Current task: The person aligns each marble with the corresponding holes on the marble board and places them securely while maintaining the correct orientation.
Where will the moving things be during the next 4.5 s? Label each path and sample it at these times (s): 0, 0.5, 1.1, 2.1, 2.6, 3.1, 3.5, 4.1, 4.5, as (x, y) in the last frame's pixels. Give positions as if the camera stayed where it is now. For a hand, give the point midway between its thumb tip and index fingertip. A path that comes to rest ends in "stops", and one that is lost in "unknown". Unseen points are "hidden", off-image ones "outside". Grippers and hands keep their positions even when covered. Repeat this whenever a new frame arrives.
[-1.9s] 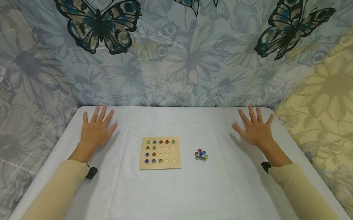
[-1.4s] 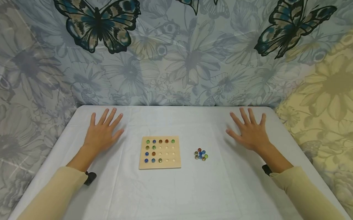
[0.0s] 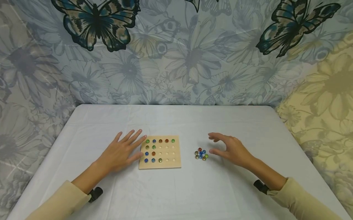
light green marble: (206, 155) (206, 155) (206, 155) (206, 156) (205, 154) (197, 153) (188, 152) (177, 158) (174, 159)
right hand: (214, 144) (212, 150) (211, 152) (210, 155) (209, 153) (200, 153) (191, 152) (180, 157) (177, 159)

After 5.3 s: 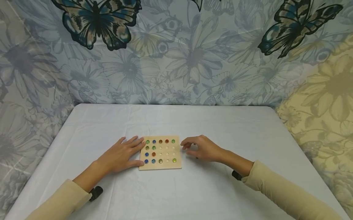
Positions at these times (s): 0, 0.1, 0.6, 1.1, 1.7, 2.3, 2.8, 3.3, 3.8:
blue marble: hidden hidden (204, 152) (204, 151) (203, 148) (192, 146) (179, 149) (172, 153) (168, 157)
right hand: (188, 150) (192, 148) (205, 147) (207, 149) (207, 147) (196, 145) (182, 148) (175, 153) (171, 157)

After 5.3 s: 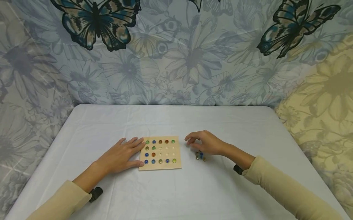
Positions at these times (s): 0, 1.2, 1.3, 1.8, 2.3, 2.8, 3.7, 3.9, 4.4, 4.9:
reddish brown marble: hidden (199, 150) (199, 150) (199, 149) (195, 146) (183, 147) (174, 153) stops
right hand: (192, 144) (203, 149) (203, 149) (203, 149) (198, 146) (185, 147) (177, 152) (177, 151) (196, 146) (206, 150)

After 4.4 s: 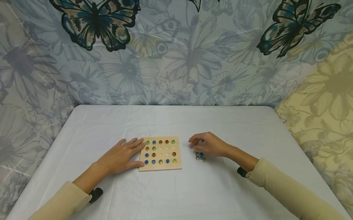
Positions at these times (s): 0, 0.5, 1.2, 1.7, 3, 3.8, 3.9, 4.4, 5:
deep blue marble: (201, 155) (201, 155) (202, 154) (202, 154) (188, 148) (175, 146) stops
right hand: (196, 147) (206, 150) (205, 152) (204, 153) (191, 146) (177, 146) (177, 146) (176, 147) (193, 144)

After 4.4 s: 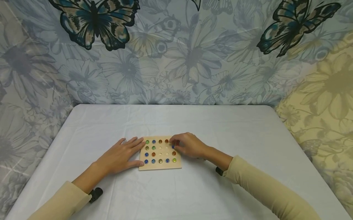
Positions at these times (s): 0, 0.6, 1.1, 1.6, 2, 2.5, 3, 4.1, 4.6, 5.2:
amber marble: (205, 159) (205, 159) (205, 159) (205, 159) (205, 159) (205, 158) (204, 156) (186, 152) (175, 151) (168, 152)
right hand: (176, 146) (192, 143) (204, 147) (208, 154) (208, 157) (208, 156) (208, 154) (189, 150) (179, 151) (171, 151)

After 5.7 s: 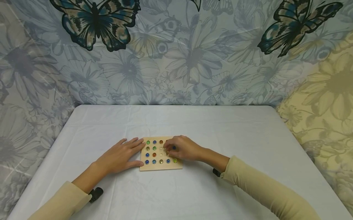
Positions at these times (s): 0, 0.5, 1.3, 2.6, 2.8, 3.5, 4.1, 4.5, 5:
light blue marble: (202, 157) (202, 157) (202, 157) (202, 156) (201, 154) (188, 149) (175, 146) (168, 147) (167, 148)
right hand: (170, 153) (178, 146) (199, 150) (205, 155) (205, 153) (191, 147) (178, 146) (170, 146) (170, 147)

